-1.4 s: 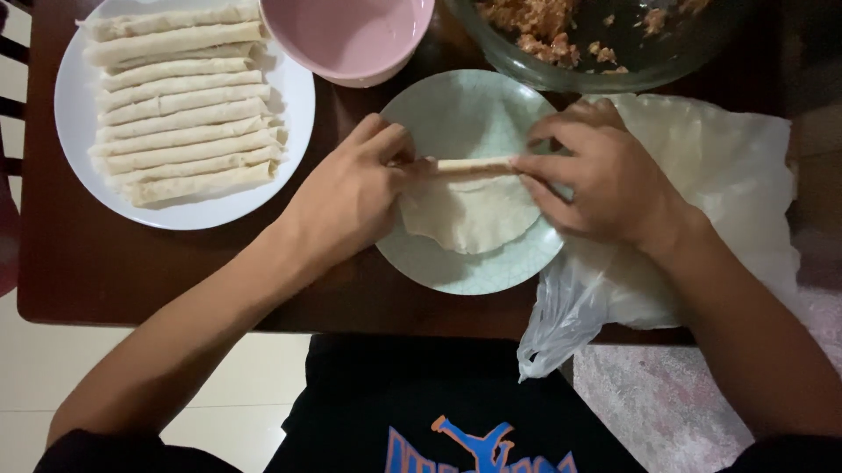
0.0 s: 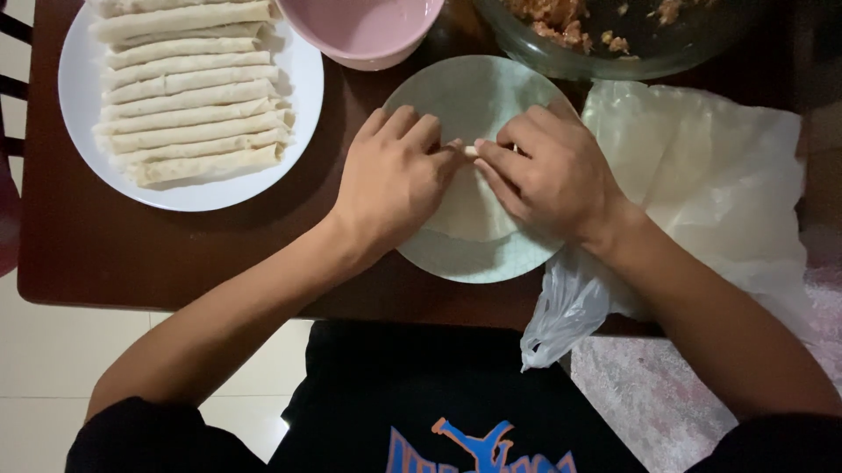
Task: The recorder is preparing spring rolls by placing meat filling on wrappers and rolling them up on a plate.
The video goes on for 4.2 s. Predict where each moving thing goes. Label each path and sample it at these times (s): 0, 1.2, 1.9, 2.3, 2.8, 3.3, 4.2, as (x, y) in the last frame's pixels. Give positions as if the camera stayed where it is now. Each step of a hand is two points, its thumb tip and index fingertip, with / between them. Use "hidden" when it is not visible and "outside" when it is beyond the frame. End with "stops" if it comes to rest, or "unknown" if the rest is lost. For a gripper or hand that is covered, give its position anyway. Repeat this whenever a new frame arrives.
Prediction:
left hand: (460, 161)/(455, 154) (428, 151)/(445, 130) (399, 179)/(424, 161) (420, 163)/(437, 145) (417, 186)/(423, 168) (417, 182)/(427, 167) (419, 163)/(430, 147)
right hand: (478, 166)/(480, 150) (502, 154)/(495, 126) (499, 170)/(497, 163) (487, 172)/(502, 160) (503, 178)/(496, 161) (540, 166)/(539, 154) (547, 164)/(549, 145)

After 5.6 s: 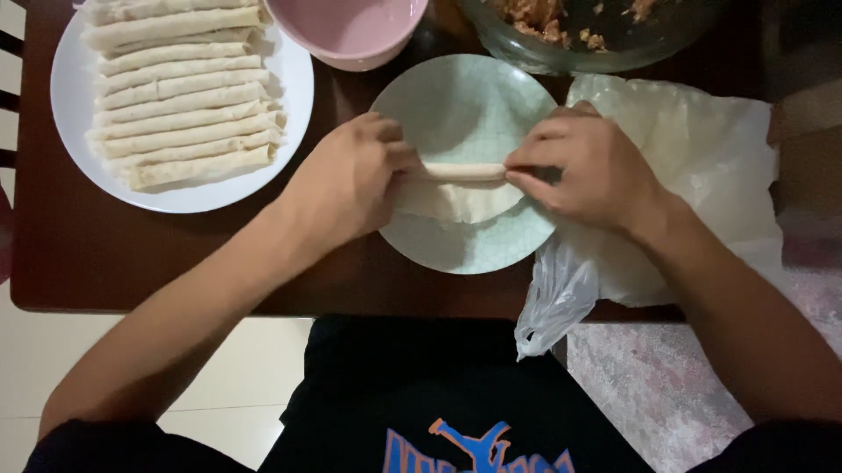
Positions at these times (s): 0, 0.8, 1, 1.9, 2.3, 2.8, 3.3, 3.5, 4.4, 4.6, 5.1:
spring roll in pale wrapper: (458, 173) (459, 177) (458, 180) (454, 172) (464, 167) (469, 155) (490, 167) (491, 168) (478, 141) stops
left hand: (389, 189)/(416, 167) (389, 180)/(403, 174) (386, 181)/(404, 176) (384, 191)/(401, 159) (448, 183)/(451, 177) (453, 188)/(450, 184) (478, 187)/(468, 171) (481, 199)/(496, 151) (464, 180)/(482, 158) (462, 183)/(481, 153) (459, 180)/(478, 149)
right hand: (511, 179)/(509, 165) (530, 190)/(527, 183) (511, 199)/(521, 184) (480, 182)/(480, 171) (481, 186)/(476, 168) (491, 172)/(479, 149) (408, 44)/(405, 43) (421, 60)/(431, 57) (547, 191)/(492, 148) (546, 203)/(498, 158) (542, 190)/(500, 147)

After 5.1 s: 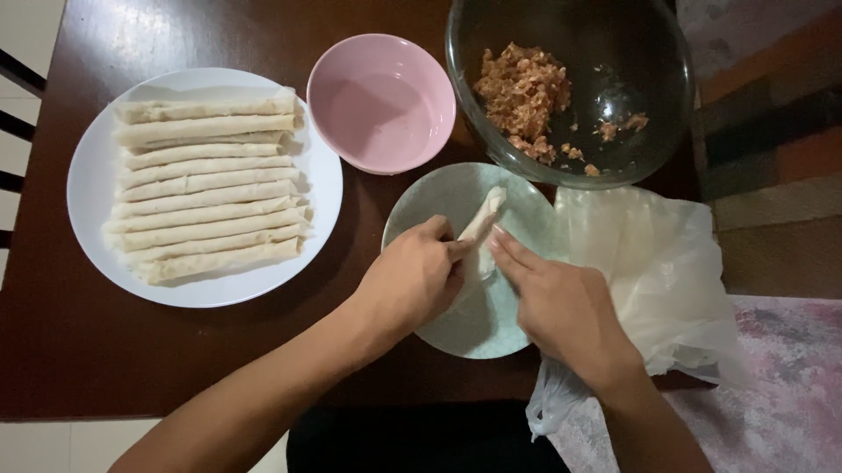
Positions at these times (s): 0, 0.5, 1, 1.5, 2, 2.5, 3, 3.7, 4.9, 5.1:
spring roll in pale wrapper: (470, 236) (468, 237) (467, 236) (468, 235) (466, 236) (471, 239) (477, 256) (467, 251) (473, 254) (475, 254)
right hand: (528, 285)/(491, 244) (522, 310)/(479, 258) (541, 288)/(500, 226) (534, 271)/(498, 229) (534, 275)/(495, 229) (549, 303)/(497, 251) (410, 156)/(405, 152) (530, 238)/(453, 197) (523, 319)/(497, 258) (523, 343)/(492, 292)

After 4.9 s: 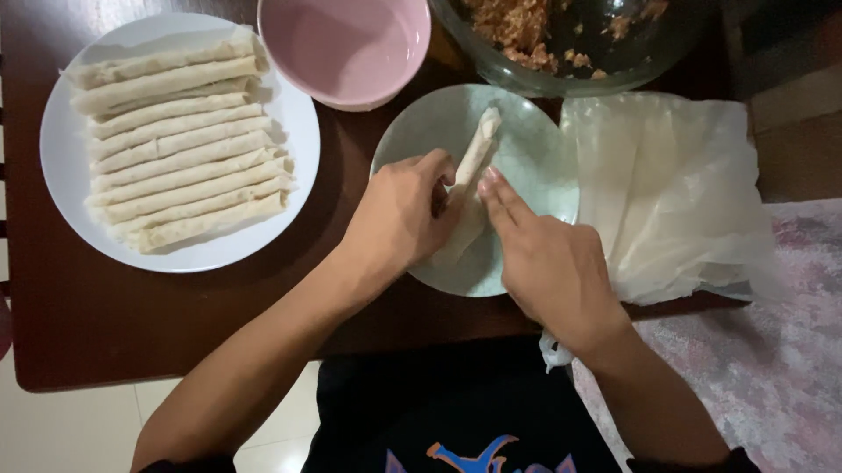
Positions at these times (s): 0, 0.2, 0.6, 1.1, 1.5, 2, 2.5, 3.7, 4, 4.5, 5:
spring roll in pale wrapper: (464, 176) (467, 176) (468, 175) (469, 175) (474, 168) (485, 175) (474, 169) (469, 173) (469, 168) (465, 176) (462, 180)
left hand: (459, 199)/(449, 181) (462, 201)/(450, 182) (462, 210)/(450, 180) (460, 200)/(451, 182) (472, 200)/(465, 185) (476, 200)/(468, 191) (466, 197)/(461, 174) (461, 197)/(450, 179) (465, 203)/(448, 177) (464, 199)/(448, 178) (459, 200)/(440, 184)
right hand: (525, 241)/(492, 178) (526, 265)/(489, 215) (502, 293)/(479, 252) (531, 232)/(475, 173) (399, 62)/(374, 49) (415, 59)/(363, 31) (533, 274)/(485, 218) (486, 305)/(475, 268) (494, 298)/(480, 259) (510, 277)/(482, 215) (513, 260)/(482, 205)

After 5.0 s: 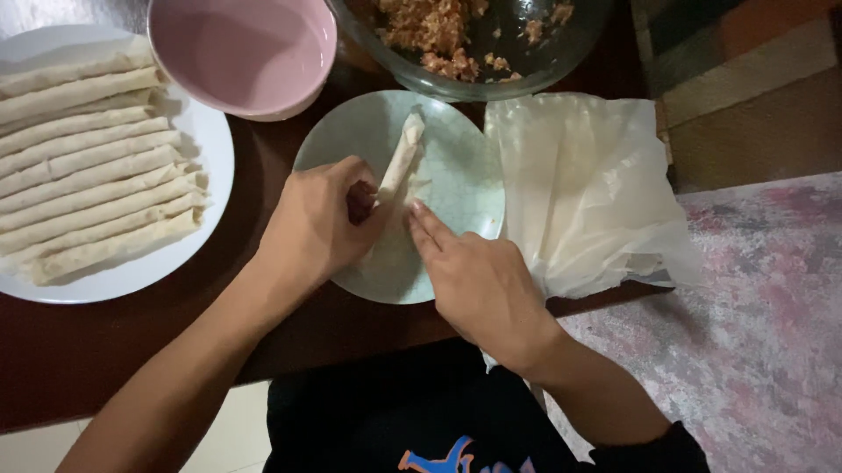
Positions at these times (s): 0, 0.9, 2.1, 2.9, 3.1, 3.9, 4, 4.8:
spring roll in pale wrapper: (389, 188) (385, 184) (387, 184) (387, 171) (385, 174) (374, 178) (372, 182) (378, 185)
left hand: (388, 209)/(368, 193) (378, 208)/(366, 189) (386, 209)/(372, 193) (380, 201)/(366, 181) (379, 201)/(365, 180) (370, 202)/(354, 182) (369, 202)/(353, 183) (365, 195)/(364, 178)
right hand: (447, 265)/(413, 212) (445, 291)/(399, 252) (293, 70)/(303, 74) (464, 252)/(391, 234) (434, 297)/(394, 264) (425, 294)/(394, 261) (437, 284)/(404, 255) (406, 181)/(376, 159)

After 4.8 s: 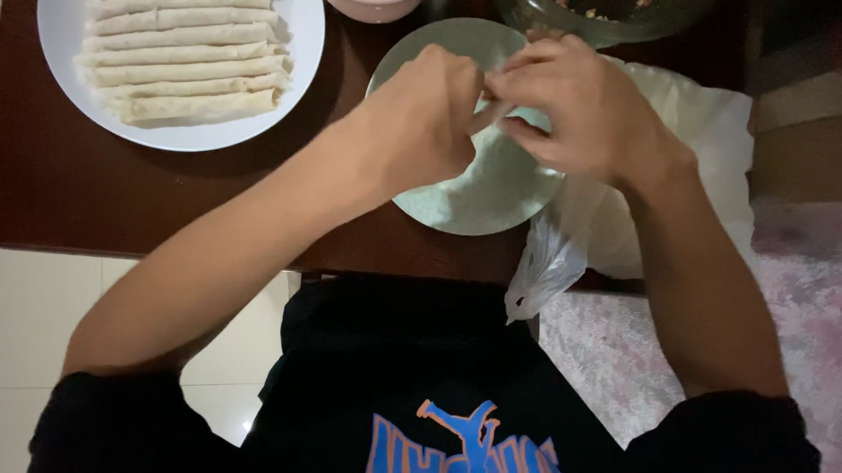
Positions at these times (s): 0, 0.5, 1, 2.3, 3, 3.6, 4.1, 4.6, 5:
spring roll in pale wrapper: (482, 120) (484, 155) (490, 154) (495, 151) (484, 154) (484, 159) (496, 145) (496, 159) (485, 160)
left hand: (465, 128)/(470, 109) (450, 153)/(459, 138) (457, 153)/(459, 138) (424, 132)/(435, 121) (419, 154)/(418, 145) (434, 148)/(440, 138) (436, 143)/(452, 136) (445, 152)/(457, 138) (440, 155)/(461, 140)
right hand: (510, 123)/(490, 92) (517, 177)/(500, 144) (519, 174)/(519, 158) (547, 183)/(555, 180) (530, 188)/(530, 172) (516, 178)/(514, 161) (530, 182)/(527, 164) (529, 185)/(530, 164) (496, 181)/(496, 156)

